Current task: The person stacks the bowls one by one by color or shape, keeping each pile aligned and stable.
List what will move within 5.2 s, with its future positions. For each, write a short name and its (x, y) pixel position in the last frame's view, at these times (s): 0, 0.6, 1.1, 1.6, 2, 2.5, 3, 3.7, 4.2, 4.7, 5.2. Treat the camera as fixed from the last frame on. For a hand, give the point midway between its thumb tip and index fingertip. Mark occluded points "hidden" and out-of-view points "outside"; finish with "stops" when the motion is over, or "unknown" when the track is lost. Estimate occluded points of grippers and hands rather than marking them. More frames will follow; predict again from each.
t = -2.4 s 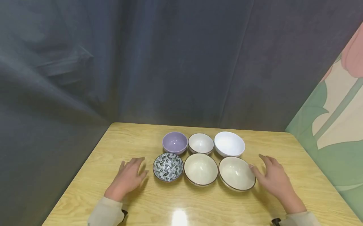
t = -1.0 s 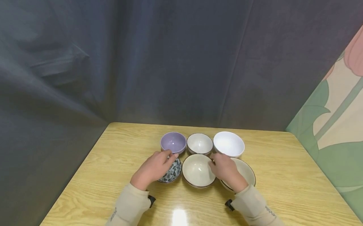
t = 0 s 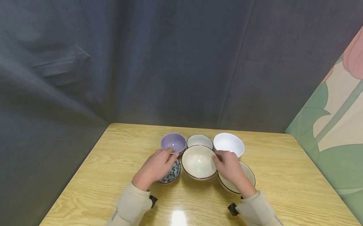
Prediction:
large cream bowl with brown rim: (199, 163) (204, 161) (207, 162) (213, 162) (216, 163) (223, 164) (228, 167) (233, 168) (231, 170) (229, 169) (226, 171)
large cream bowl with brown rim: (238, 177) (238, 177) (238, 177) (238, 177) (238, 177) (238, 177) (238, 177) (238, 177) (238, 177) (238, 177) (230, 194)
left hand: (181, 154) (185, 161) (192, 161) (192, 161) (192, 160) (196, 160) (200, 163) (208, 163) (210, 165) (211, 165) (214, 167)
right hand: (217, 158) (222, 155) (226, 156) (231, 157) (234, 157) (241, 160) (246, 162) (251, 165) (249, 166) (246, 165) (244, 167)

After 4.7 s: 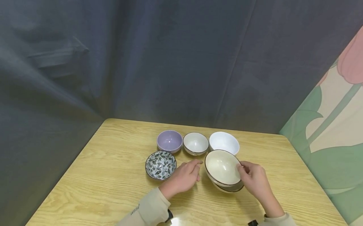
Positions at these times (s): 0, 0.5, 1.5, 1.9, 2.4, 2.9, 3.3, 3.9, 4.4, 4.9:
large cream bowl with brown rim: (223, 168) (221, 169) (218, 173) stops
large cream bowl with brown rim: (230, 188) (225, 190) (218, 192) stops
left hand: (206, 163) (210, 165) (205, 168) (206, 168) (206, 168) (206, 171) (206, 168) (206, 166) stops
right hand: (241, 164) (238, 166) (235, 169) stops

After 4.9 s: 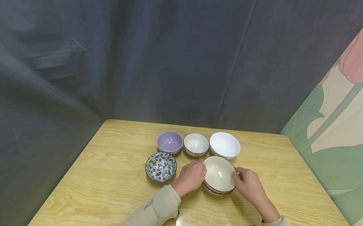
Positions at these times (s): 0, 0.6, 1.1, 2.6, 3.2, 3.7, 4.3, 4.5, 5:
plain white bowl: (225, 145) (225, 145) (225, 145) (225, 146) (226, 146) (227, 146) (229, 144) (230, 144) (233, 143)
right hand: (236, 172) (236, 172) (236, 172) (242, 148) (244, 149) (244, 150) (247, 149) (248, 148) (251, 147)

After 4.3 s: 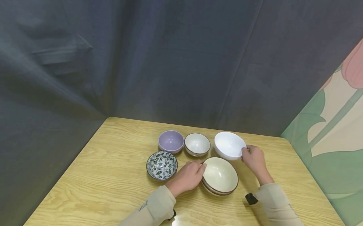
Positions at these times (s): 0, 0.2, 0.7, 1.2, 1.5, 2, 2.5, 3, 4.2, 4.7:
plain white bowl: (230, 146) (231, 145) (234, 145) (235, 144) (235, 145) (234, 146) (234, 147) (235, 149) (232, 155) (230, 158)

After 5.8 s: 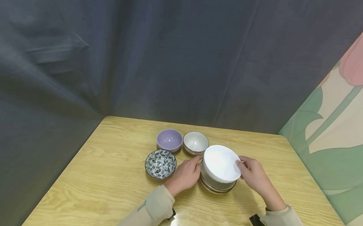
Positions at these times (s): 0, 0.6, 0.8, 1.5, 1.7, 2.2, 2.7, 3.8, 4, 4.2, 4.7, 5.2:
left hand: (206, 158) (206, 157) (208, 156) (208, 163) (207, 164) (207, 167) (207, 165) (206, 167) (206, 167) (206, 165) stops

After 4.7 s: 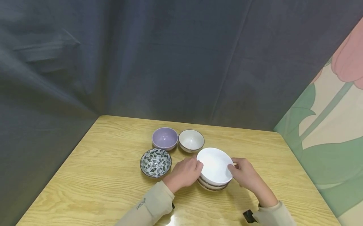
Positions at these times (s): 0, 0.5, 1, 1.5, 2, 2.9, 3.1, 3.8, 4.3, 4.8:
left hand: (202, 163) (202, 161) (202, 162) (202, 164) (202, 163) (201, 158) (201, 158) (202, 158) (207, 161) (212, 168)

